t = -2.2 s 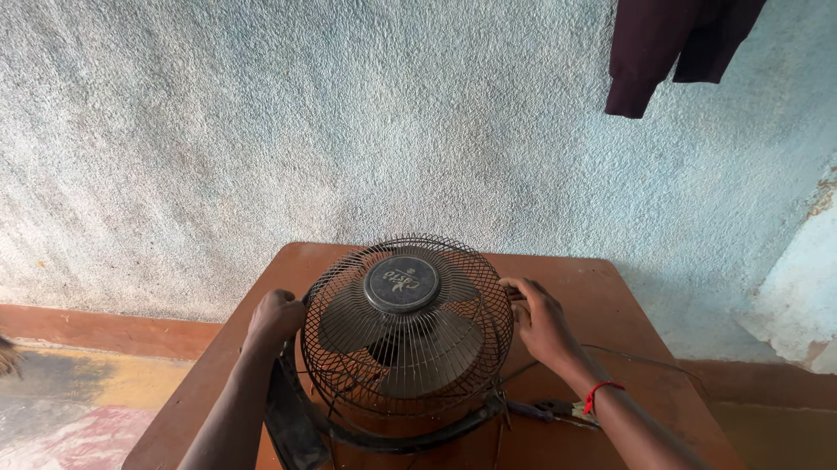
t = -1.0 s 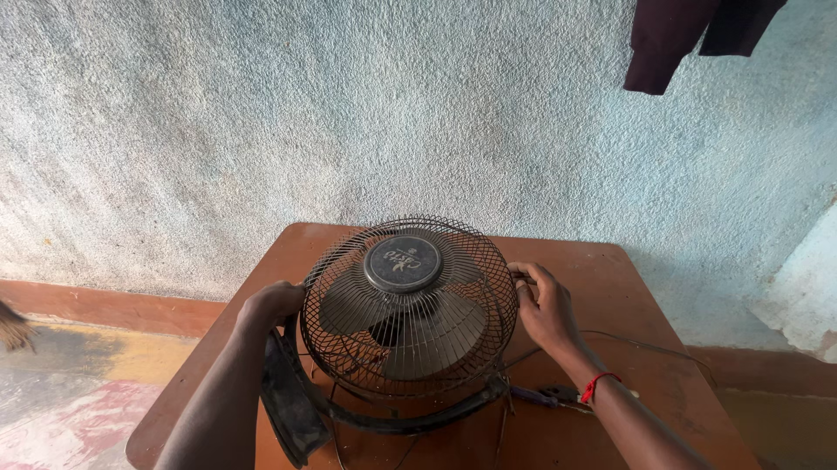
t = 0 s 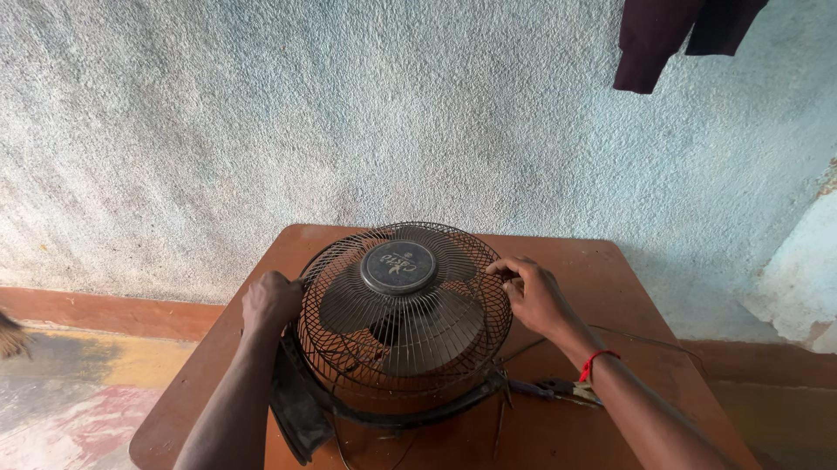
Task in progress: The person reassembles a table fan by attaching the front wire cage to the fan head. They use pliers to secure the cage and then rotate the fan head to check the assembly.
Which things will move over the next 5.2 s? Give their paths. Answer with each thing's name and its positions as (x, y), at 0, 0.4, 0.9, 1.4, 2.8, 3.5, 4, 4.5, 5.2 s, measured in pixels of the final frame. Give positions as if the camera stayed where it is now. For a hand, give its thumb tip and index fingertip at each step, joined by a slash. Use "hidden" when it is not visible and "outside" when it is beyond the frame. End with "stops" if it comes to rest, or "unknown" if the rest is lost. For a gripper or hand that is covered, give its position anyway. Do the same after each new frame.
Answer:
left hand: (301, 282)/(287, 303) (298, 278)/(286, 285) (300, 274)/(291, 279) (300, 277)/(293, 276) (302, 279)/(294, 275) (302, 286)/(295, 270) (302, 285)/(298, 269) stops
right hand: (507, 287)/(494, 275) (506, 286)/(493, 272) (517, 279)/(501, 259) (517, 274)/(501, 258) (496, 303)/(496, 256) (486, 319)/(497, 255) (508, 299)/(500, 257) (509, 307)/(492, 256) (500, 313)/(499, 264)

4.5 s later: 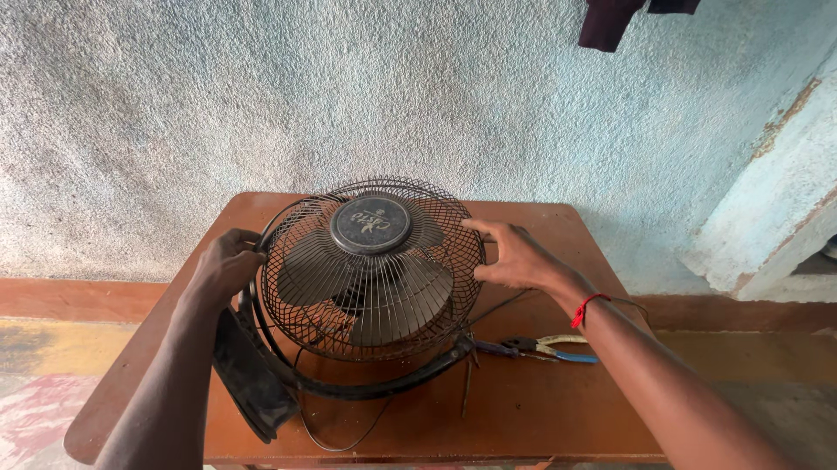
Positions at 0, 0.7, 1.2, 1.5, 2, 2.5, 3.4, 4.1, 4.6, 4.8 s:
thin black cage rim ring: (354, 289) (356, 284) (353, 283) (350, 284) (358, 288) (375, 272) (378, 279) stops
left hand: (262, 257)/(256, 239) (260, 254)/(255, 235) (258, 252)/(249, 239) (253, 254)/(245, 240) (257, 258)/(249, 246) (247, 255)/(243, 246) (255, 253)/(253, 271) (262, 254)/(256, 271) (251, 251)/(254, 273) (248, 262)/(248, 281)
right hand: (484, 274)/(465, 222) (475, 280)/(472, 231) (488, 248)/(484, 229) (496, 240)/(487, 235) (452, 310)/(456, 307) (490, 249)/(483, 259) (482, 232)/(488, 247) (482, 233)/(497, 247) (485, 238)/(498, 251) (482, 234)/(493, 228)

